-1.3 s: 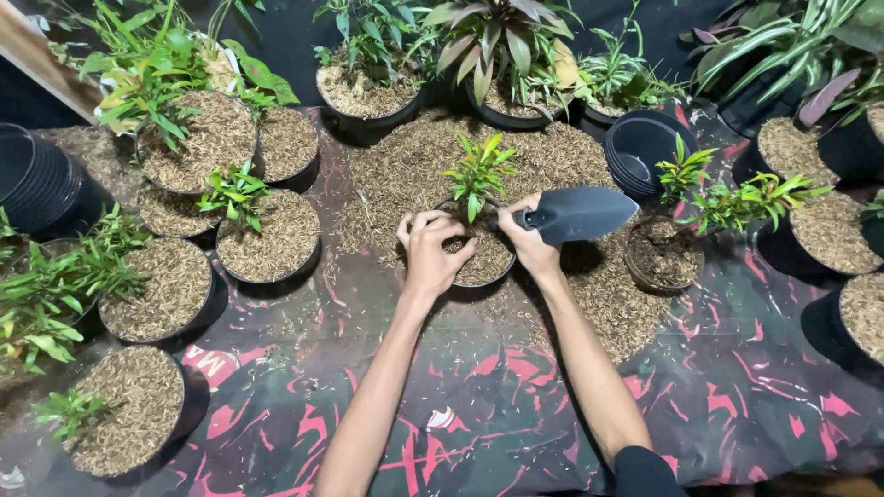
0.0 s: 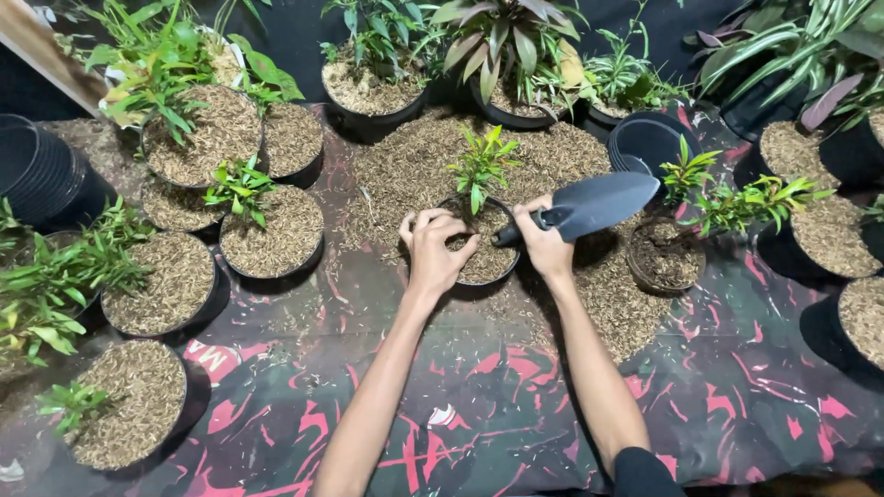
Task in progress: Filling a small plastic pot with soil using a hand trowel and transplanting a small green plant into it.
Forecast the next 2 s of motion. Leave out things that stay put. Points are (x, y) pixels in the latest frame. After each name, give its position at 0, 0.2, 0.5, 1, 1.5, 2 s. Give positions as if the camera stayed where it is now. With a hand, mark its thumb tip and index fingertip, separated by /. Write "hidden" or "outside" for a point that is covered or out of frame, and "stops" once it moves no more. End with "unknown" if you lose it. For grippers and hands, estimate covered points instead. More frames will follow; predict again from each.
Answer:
black hand trowel: (587, 208) (572, 223) (594, 233) (587, 199) (582, 228) (600, 233)
left hand: (475, 238)/(472, 234) (475, 238)/(472, 233) (476, 238)/(472, 234) (476, 240)/(474, 235) (447, 229)/(453, 200) (464, 220)/(468, 202)
right hand: (517, 210)/(521, 221) (502, 239)/(516, 245) (527, 211)/(528, 222) (508, 200)/(513, 209) (513, 232)/(520, 243) (527, 222)/(539, 240)

